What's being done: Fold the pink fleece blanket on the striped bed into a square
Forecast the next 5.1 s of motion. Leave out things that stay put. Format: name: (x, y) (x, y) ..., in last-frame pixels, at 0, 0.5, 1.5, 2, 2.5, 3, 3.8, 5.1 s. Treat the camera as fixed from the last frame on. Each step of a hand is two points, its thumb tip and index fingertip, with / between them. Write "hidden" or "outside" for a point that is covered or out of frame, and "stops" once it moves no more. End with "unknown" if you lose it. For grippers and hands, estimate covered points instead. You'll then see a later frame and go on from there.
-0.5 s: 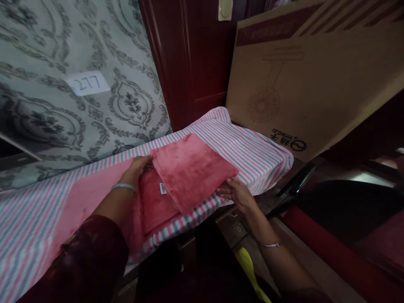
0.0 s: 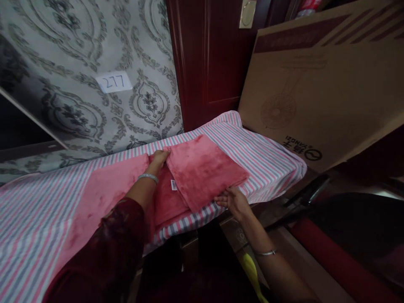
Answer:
pink fleece blanket: (161, 189) (163, 187) (163, 185) (163, 185) (162, 192) (160, 185) (155, 182) (146, 185)
left hand: (169, 149)/(169, 153) (170, 147)/(167, 147) (166, 141)/(166, 143) (169, 146)/(166, 147) (175, 163)/(168, 152) (193, 199)/(202, 194) (192, 165)/(183, 154) (174, 157)/(171, 150)
right hand: (222, 188)/(225, 187) (217, 187)/(221, 188) (218, 191)/(221, 189) (217, 189)/(223, 190) (221, 192)/(223, 190) (222, 185)/(217, 182) (200, 142)/(198, 133) (176, 154)/(174, 148)

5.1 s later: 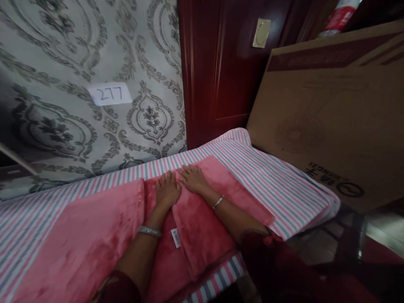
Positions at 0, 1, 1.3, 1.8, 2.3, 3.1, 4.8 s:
pink fleece blanket: (139, 223) (154, 225) (160, 232) (149, 254) (165, 244) (213, 210) (146, 262)
left hand: (177, 183)/(173, 174) (204, 240)/(202, 214) (81, 283)/(80, 256) outside outside (160, 247)/(155, 235) outside/(50, 301)
right hand: (179, 179)/(177, 170) (221, 202)/(219, 187) (220, 202)/(218, 187) (157, 273)/(147, 257) (27, 283)/(55, 255) (242, 182)/(236, 188) outside/(188, 272)

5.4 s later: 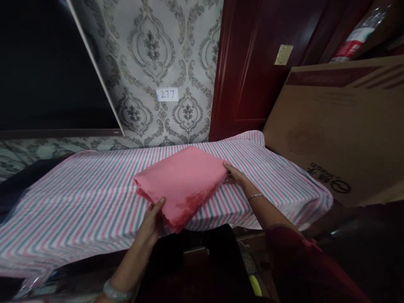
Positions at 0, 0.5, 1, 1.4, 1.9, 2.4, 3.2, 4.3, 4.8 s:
pink fleece blanket: (183, 181) (179, 154) (175, 183) (177, 183) (181, 182) (180, 183) (180, 184) (175, 187) (175, 187)
left hand: (167, 198)/(164, 191) (136, 145)/(136, 141) (133, 189)/(128, 183) (135, 207)/(130, 200) (135, 216)/(131, 211) (134, 216)/(132, 212) (136, 216)/(132, 210) (127, 192)/(125, 185) (168, 167)/(163, 160)
right hand: (221, 163)/(223, 167) (222, 144)/(223, 144) (221, 195)/(221, 201) (219, 209)/(218, 203) (217, 206)/(220, 209) (224, 204)/(226, 206) (225, 205)/(228, 209) (223, 182)/(223, 176) (184, 165)/(185, 158)

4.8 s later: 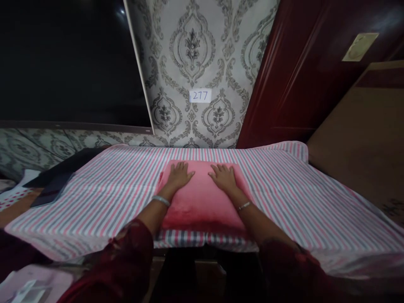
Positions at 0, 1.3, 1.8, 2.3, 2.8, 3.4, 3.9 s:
left hand: (193, 171)/(188, 163) (217, 228)/(223, 205) (211, 231)/(219, 214) (214, 233)/(217, 217) (214, 234)/(218, 217) (190, 218)/(187, 203) (187, 220)/(188, 205)
right hand: (210, 171)/(211, 164) (223, 176)/(223, 168) (209, 193)/(201, 183) (197, 172)/(194, 167) (199, 167)/(197, 163) (174, 198)/(165, 188) (175, 169)/(172, 164)

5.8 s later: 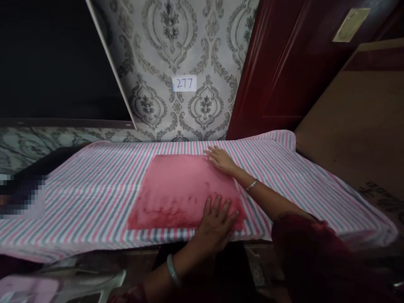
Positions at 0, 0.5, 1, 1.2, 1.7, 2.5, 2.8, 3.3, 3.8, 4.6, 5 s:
left hand: (234, 233)/(238, 214) (215, 237)/(213, 212) (214, 236)/(212, 212) (210, 234)/(212, 212) (197, 229)/(196, 208) (196, 231)/(197, 210) (181, 227)/(180, 209) (181, 230)/(177, 211) (180, 228)/(177, 210) (234, 232)/(234, 209) (231, 234)/(233, 211)
right hand: (208, 161)/(203, 154) (194, 187)/(187, 175) (192, 163)/(190, 159) (192, 161)/(191, 155) (179, 195)/(170, 182) (175, 162)/(173, 154) (166, 200)/(155, 193) (153, 177)/(149, 171) (154, 160)/(152, 154) (205, 185)/(197, 175) (204, 161)/(201, 158)

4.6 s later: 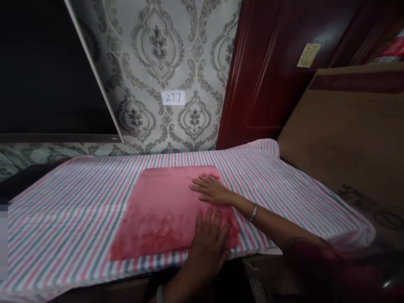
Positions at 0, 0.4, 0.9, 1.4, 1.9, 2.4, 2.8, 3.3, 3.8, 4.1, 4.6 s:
pink fleece blanket: (177, 209) (177, 209) (177, 209) (185, 205) (183, 207) (182, 208) (180, 208) (183, 207) stops
left hand: (230, 249)/(229, 222) (228, 252)/(228, 226) (225, 250)/(229, 224) (133, 228)/(126, 228) (125, 229)/(117, 243) (129, 251)/(125, 241) (123, 245)/(122, 239) (124, 238)/(118, 248) (160, 221)/(153, 200) (164, 225)/(154, 204) (160, 223)/(153, 205)
right hand: (198, 198)/(190, 188) (196, 172)/(193, 169) (224, 177)/(222, 173) (236, 210)/(238, 221) (233, 219)/(242, 229) (235, 225)/(240, 232) (233, 224)/(245, 234) (236, 231)/(238, 223) (197, 218)/(195, 197) (191, 227)/(190, 205) (198, 226)/(196, 208)

